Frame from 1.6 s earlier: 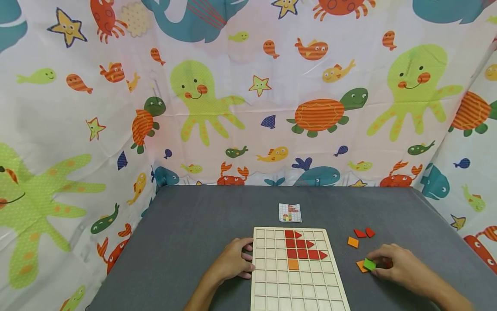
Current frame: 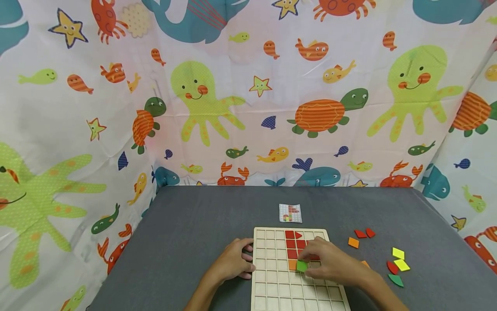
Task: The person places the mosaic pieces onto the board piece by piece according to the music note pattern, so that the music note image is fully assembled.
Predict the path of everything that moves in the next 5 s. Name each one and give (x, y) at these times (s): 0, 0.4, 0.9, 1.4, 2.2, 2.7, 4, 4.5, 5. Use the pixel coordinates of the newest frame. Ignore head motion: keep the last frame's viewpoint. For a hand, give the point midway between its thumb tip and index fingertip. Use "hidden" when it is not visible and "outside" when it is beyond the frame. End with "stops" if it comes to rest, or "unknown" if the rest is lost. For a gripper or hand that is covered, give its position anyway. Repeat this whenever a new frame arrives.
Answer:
light green square tile: (301, 266) (295, 272) (296, 276) stops
orange square tile: (365, 263) (365, 263) (365, 263) (365, 263) (365, 263) (365, 263) (369, 271) (363, 271) (341, 266)
right hand: (301, 266) (295, 273) (296, 277) (296, 278) (321, 267) (343, 265) (365, 270) (361, 270) (338, 267)

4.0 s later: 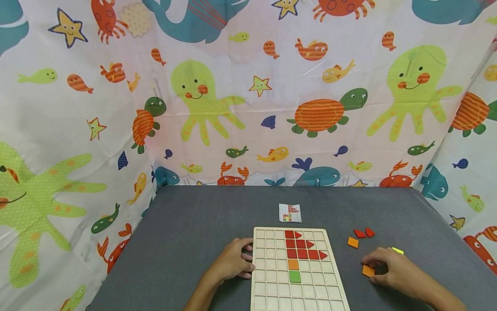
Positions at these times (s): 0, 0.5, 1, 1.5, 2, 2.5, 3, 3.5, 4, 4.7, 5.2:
orange square tile: (368, 270) (362, 270) (340, 266) (318, 267) (302, 276) (298, 284) (296, 288) stops
right hand: (365, 270) (360, 269) (338, 267) (316, 266) (301, 275) (297, 284) (295, 288) (295, 289) (302, 274) (336, 242) (352, 238)

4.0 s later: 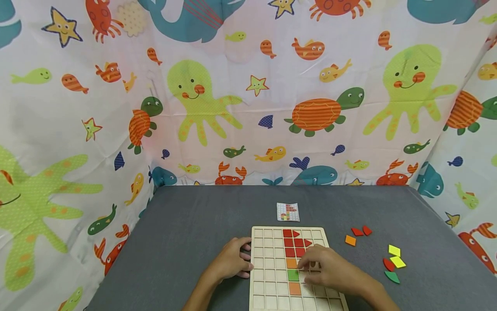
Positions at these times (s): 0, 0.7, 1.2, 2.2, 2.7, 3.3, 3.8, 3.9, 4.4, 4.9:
red quarter-circle tile: (357, 232) (358, 232) (358, 232) (368, 249) (363, 250) (359, 251) (352, 249) (348, 250) (325, 258) (307, 276)
right hand: (301, 273) (334, 241) (349, 236) (369, 244) (361, 248) (357, 250) (349, 249) (345, 250) (321, 258) (304, 275)

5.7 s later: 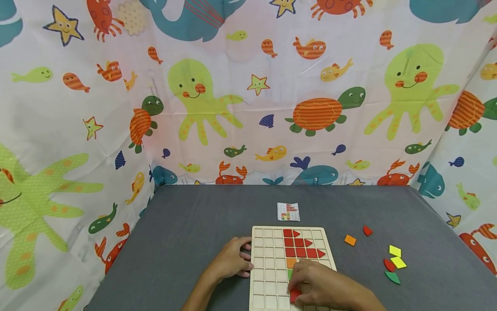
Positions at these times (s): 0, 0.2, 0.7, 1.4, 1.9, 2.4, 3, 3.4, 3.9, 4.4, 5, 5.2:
yellow square tile: (395, 251) (395, 251) (395, 251) (395, 251) (395, 251) (395, 251) (395, 251) (395, 251) (394, 250) (395, 247) (388, 244) (377, 244)
right hand: (291, 297) (291, 299) (297, 299) (294, 291) (303, 267) (325, 246) (360, 233) (378, 235) (391, 241) (392, 245) (387, 244) (376, 244)

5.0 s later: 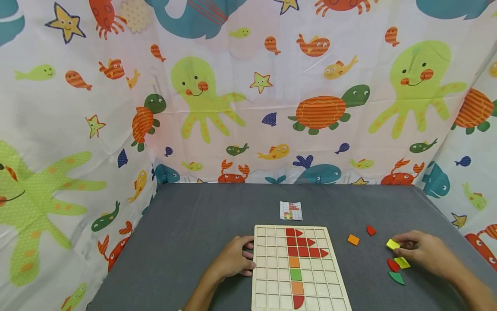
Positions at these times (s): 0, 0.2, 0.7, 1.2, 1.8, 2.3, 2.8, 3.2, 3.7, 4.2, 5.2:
yellow square tile: (393, 244) (382, 244) (349, 248) (322, 253) (297, 270) (288, 284) (285, 296) (285, 298) stops
right hand: (391, 244) (380, 244) (348, 248) (321, 254) (297, 269) (288, 286) (284, 296) (285, 298) (282, 299) (281, 300) (295, 281)

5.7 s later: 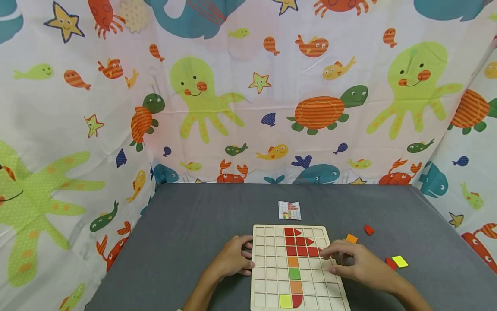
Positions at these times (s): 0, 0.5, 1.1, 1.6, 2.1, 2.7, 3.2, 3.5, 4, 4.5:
yellow square tile: (400, 261) (400, 261) (400, 261) (401, 262) (403, 264) (400, 261) (378, 255) (355, 251) (326, 251) (301, 253)
right hand: (325, 259) (362, 252) (389, 252) (395, 258) (401, 264) (396, 263) (374, 252) (352, 251) (323, 249) (299, 252)

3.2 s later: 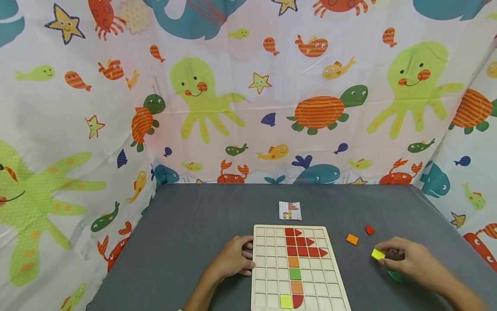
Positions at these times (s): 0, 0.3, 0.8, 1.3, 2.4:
yellow square tile: (378, 255) (355, 251) (326, 251) (301, 253) (284, 281)
right hand: (374, 253) (353, 251) (323, 250) (300, 252) (283, 282)

